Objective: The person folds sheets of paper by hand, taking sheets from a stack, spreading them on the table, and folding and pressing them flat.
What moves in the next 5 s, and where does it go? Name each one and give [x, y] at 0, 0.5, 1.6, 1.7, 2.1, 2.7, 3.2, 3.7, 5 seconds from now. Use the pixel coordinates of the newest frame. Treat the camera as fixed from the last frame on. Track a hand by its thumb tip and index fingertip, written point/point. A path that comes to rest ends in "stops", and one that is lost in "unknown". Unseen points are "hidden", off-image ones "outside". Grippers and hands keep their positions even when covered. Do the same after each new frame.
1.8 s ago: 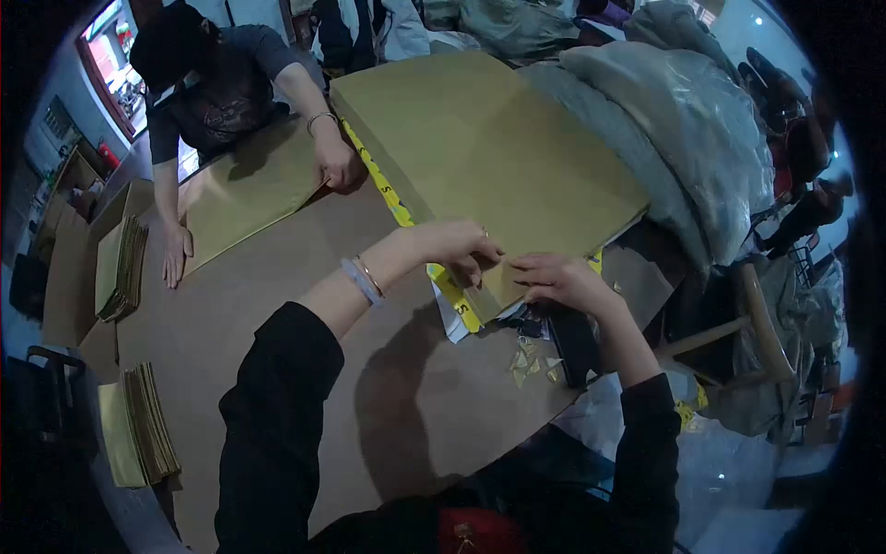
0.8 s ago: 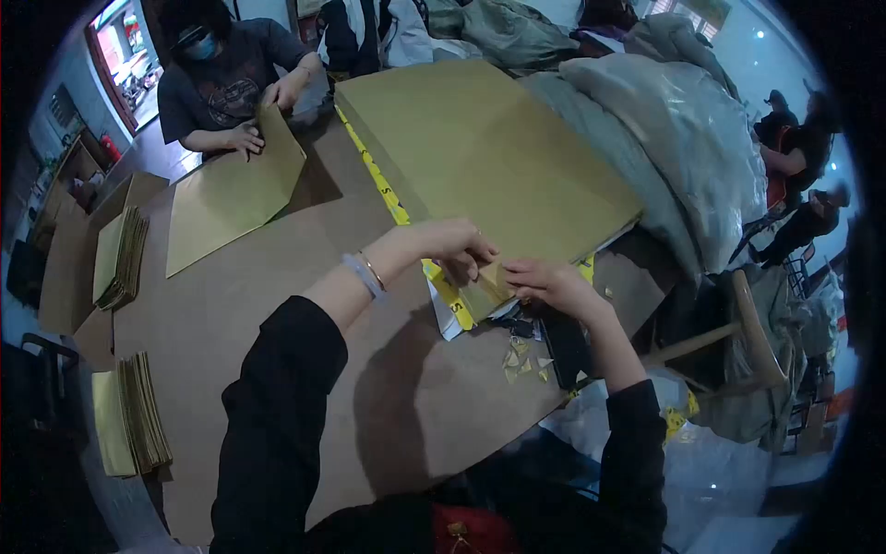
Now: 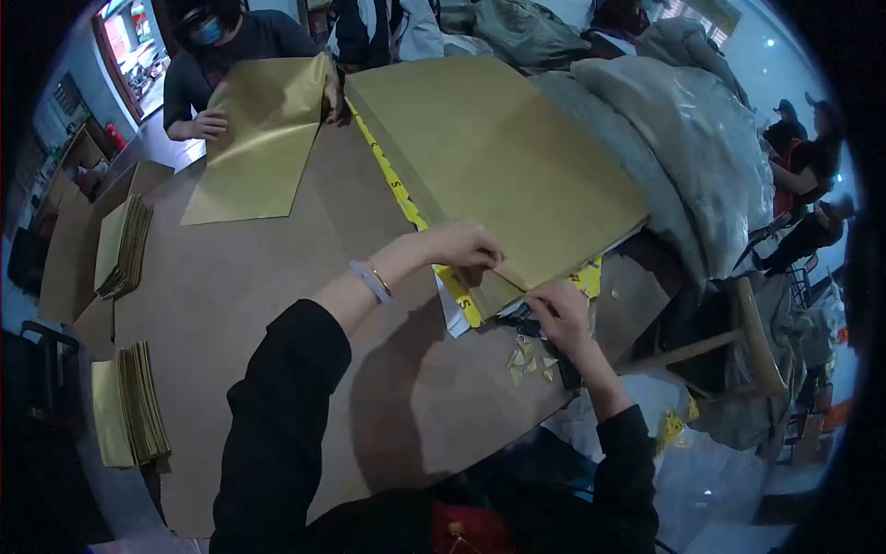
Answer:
large gold paper sheet: [493, 169] [488, 171] [494, 169] [496, 168] [498, 168] [499, 166] [506, 153] [504, 149] [251, 539]
left hand: [489, 267]/[493, 264] [497, 252]/[491, 251] [493, 257]/[489, 259] [494, 256]/[491, 257] [489, 258]/[489, 258] [494, 272]/[496, 259] [498, 237]/[484, 245] [493, 236]/[488, 238] outside
right hand: [529, 303]/[535, 299] [519, 303]/[513, 285] [519, 297]/[515, 287] [519, 295]/[515, 286] [522, 277]/[528, 273] [521, 270]/[527, 266] [518, 282]/[522, 271] [503, 288]/[499, 268] [499, 458]/[485, 439]

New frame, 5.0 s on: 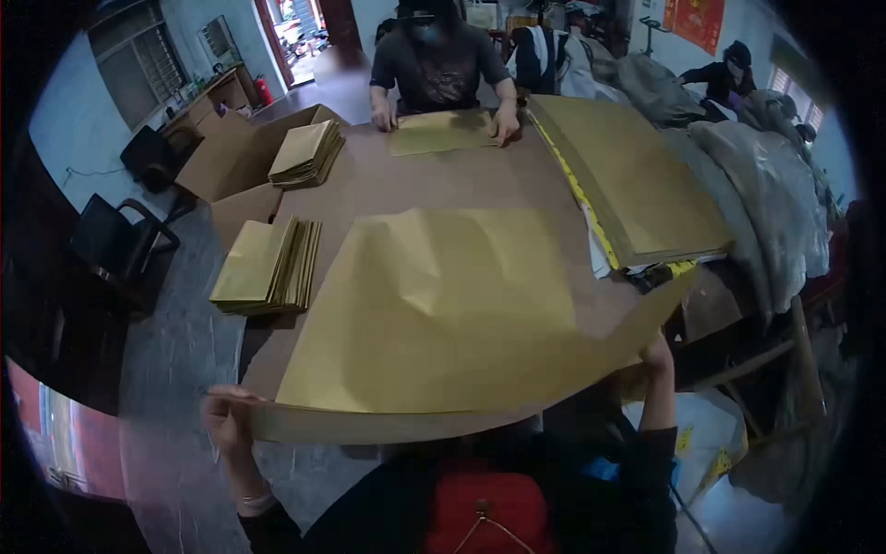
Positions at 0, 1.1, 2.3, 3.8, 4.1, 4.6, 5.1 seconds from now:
large gold paper sheet: [450, 325] [451, 285] [450, 274] [447, 272] [448, 253] [455, 299] [460, 315]
left hand: [233, 395]/[239, 387] [339, 268]/[333, 260] [345, 280]/[356, 264] [354, 316]/[358, 318] [360, 303]/[351, 319] [349, 354]/[347, 364] [351, 370]/[350, 377]
right hand: [635, 328]/[623, 323] [541, 221]/[543, 224] [613, 327]/[613, 293] [574, 251]/[569, 250] [563, 242]/[559, 249] [591, 302]/[594, 313] [584, 311]/[595, 320]

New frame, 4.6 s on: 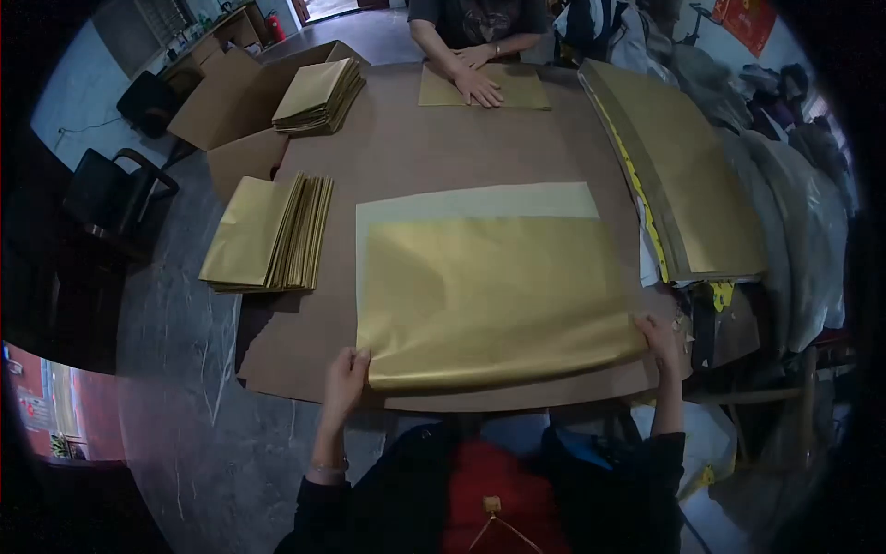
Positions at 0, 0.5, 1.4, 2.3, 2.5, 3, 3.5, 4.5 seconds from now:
large gold paper sheet: [493, 294] [496, 311] [499, 307] [497, 309] stops
left hand: [365, 351]/[362, 358] [367, 367]/[363, 372] [364, 363]/[359, 377] [368, 362]/[360, 378] [369, 360]/[362, 377] [371, 361]/[363, 376] [372, 362]/[364, 372] [423, 352]/[423, 333]

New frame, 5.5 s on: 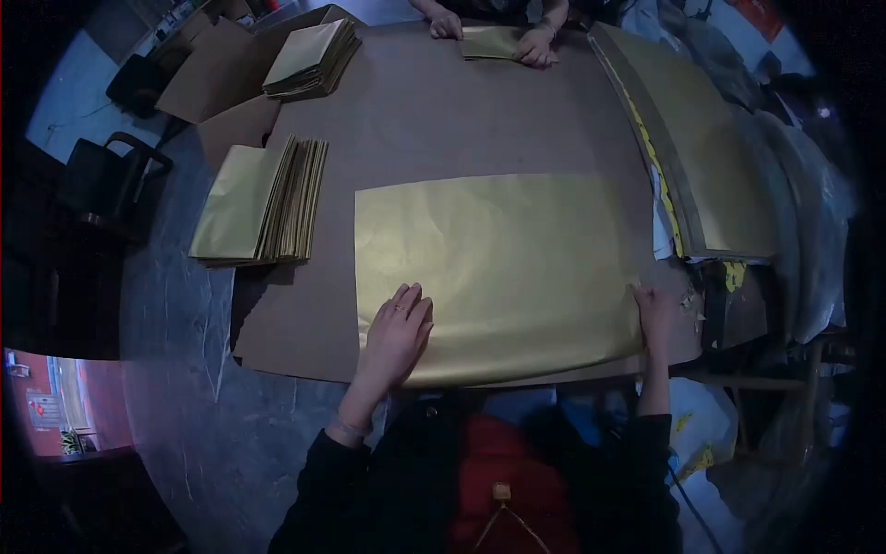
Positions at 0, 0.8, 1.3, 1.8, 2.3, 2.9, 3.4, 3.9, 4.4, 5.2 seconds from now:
left hand: [427, 325]/[427, 300] [448, 332]/[440, 311] [460, 339]/[452, 308] [460, 345]/[450, 306] [465, 356]/[451, 299] [471, 370]/[448, 300] [472, 377]/[454, 306] [428, 376]/[417, 307] [429, 370]/[416, 311] [461, 388]/[458, 396]
right hand: [634, 287]/[642, 299] [634, 286]/[644, 298] [638, 296]/[651, 298] [472, 323]/[471, 301] [474, 341]/[477, 306] [682, 331]/[669, 302] [668, 324]/[653, 299] [624, 321]/[627, 299] [457, 367]/[455, 334] [455, 367]/[450, 334]

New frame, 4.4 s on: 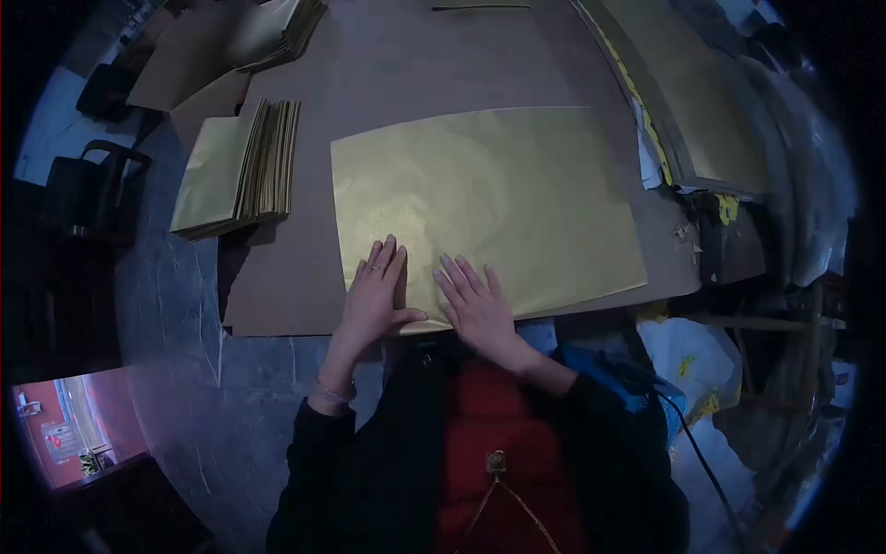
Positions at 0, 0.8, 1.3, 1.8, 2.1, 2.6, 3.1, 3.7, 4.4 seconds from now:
large gold paper sheet: [487, 215] [479, 216] [479, 218] [479, 216] [477, 218] [468, 218] [474, 215] [479, 214] [488, 218]
left hand: [419, 313]/[400, 251] [453, 327]/[452, 338] [444, 325]/[453, 339] [442, 326]/[447, 341] [412, 330]/[419, 347] [358, 338]/[370, 351] [363, 334]/[372, 345] stops
right hand: [447, 306]/[442, 271] [445, 306]/[437, 272] [443, 305]/[438, 270] [444, 303]/[438, 268] [444, 305]/[438, 269] [445, 305]/[437, 270] [445, 305]/[438, 270] [445, 305]/[438, 269] [442, 323]/[433, 283]

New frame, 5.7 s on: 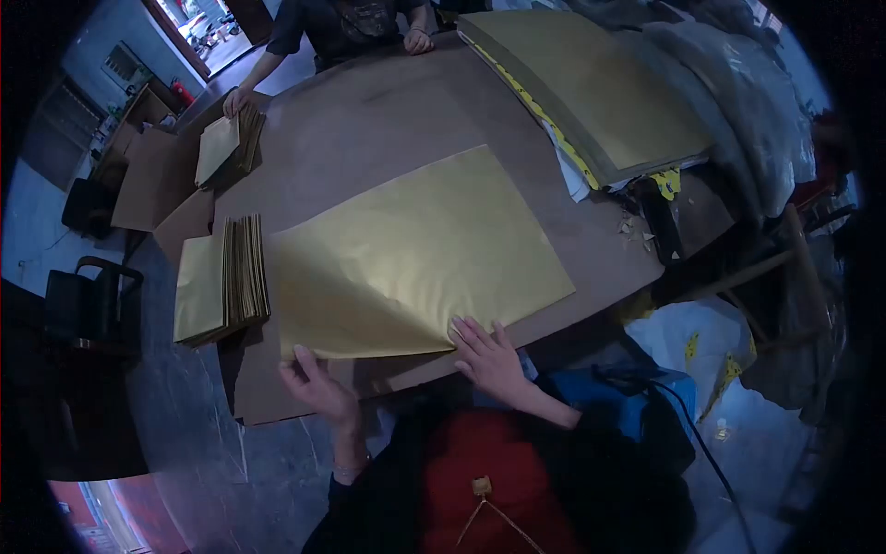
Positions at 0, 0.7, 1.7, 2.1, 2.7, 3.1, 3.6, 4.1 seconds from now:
large gold paper sheet: [422, 263] [479, 243] [481, 242] [483, 242] [484, 242] [481, 237] stops
left hand: [300, 351]/[307, 349] [570, 301]/[564, 298] [553, 303]/[561, 288] [556, 303]/[565, 291] [557, 306]/[564, 292] [553, 313]/[563, 294] [518, 328]/[525, 304] [458, 339]/[465, 311]
right hand: [459, 365]/[453, 332] [468, 369]/[462, 346] [464, 371]/[460, 352] [464, 372]/[461, 355] [477, 378]/[472, 366] [569, 306]/[571, 286] [560, 309]/[563, 284] [560, 308]/[564, 283]

